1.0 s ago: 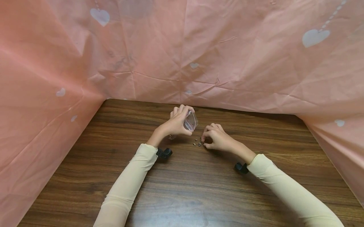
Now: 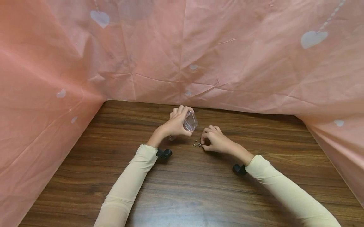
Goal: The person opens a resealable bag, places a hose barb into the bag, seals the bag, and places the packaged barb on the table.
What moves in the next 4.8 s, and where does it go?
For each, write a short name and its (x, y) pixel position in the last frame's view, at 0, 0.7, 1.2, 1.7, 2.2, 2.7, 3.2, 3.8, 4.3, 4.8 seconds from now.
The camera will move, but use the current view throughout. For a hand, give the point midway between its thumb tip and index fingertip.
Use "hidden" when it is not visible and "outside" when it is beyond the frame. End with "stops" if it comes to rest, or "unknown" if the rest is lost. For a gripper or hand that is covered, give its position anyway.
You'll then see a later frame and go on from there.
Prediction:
small metal hose barb: (202, 145) (202, 145) (202, 144) (200, 138) (201, 130) (201, 124) (199, 121) (198, 120) (196, 121) (195, 121)
right hand: (207, 146) (208, 146) (207, 145) (205, 139) (205, 131) (205, 125) (204, 122) (203, 121) stops

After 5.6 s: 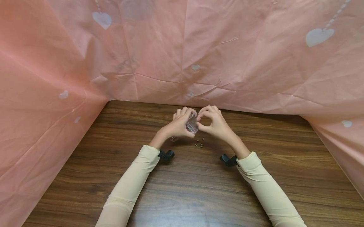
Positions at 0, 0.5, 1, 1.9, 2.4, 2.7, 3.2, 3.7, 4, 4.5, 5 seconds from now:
right hand: (201, 123) (201, 123) (201, 122) (204, 128) (206, 136) (207, 139) (206, 146) stops

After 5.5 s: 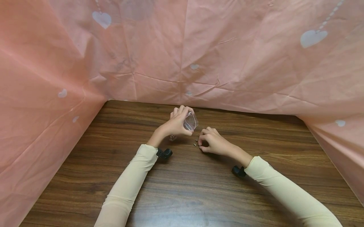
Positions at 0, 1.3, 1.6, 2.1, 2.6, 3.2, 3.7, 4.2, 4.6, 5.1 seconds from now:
small metal hose barb: (199, 146) (198, 140) (198, 137) (200, 131) (203, 123) (203, 118) (201, 118) (199, 120) stops
right hand: (204, 148) (202, 141) (202, 138) (205, 132) (208, 125) (207, 119) (205, 120) (203, 121) (202, 122) (201, 122)

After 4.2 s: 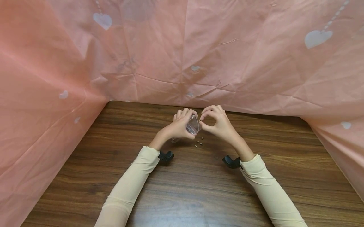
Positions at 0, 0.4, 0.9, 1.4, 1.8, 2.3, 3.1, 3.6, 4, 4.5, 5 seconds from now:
right hand: (204, 122) (202, 124) (201, 124) (202, 123) (202, 123) (203, 128) (207, 138) (207, 142) (206, 144) stops

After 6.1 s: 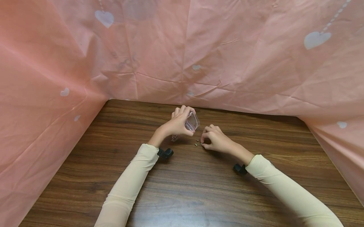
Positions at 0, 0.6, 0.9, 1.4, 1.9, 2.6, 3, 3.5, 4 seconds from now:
small metal hose barb: (201, 144) (202, 144) (202, 145) (202, 142) (202, 136) (202, 128) (202, 125) (200, 122) (198, 122)
right hand: (206, 145) (207, 146) (208, 146) (207, 143) (207, 138) (207, 129) (207, 126) (205, 124) (203, 123)

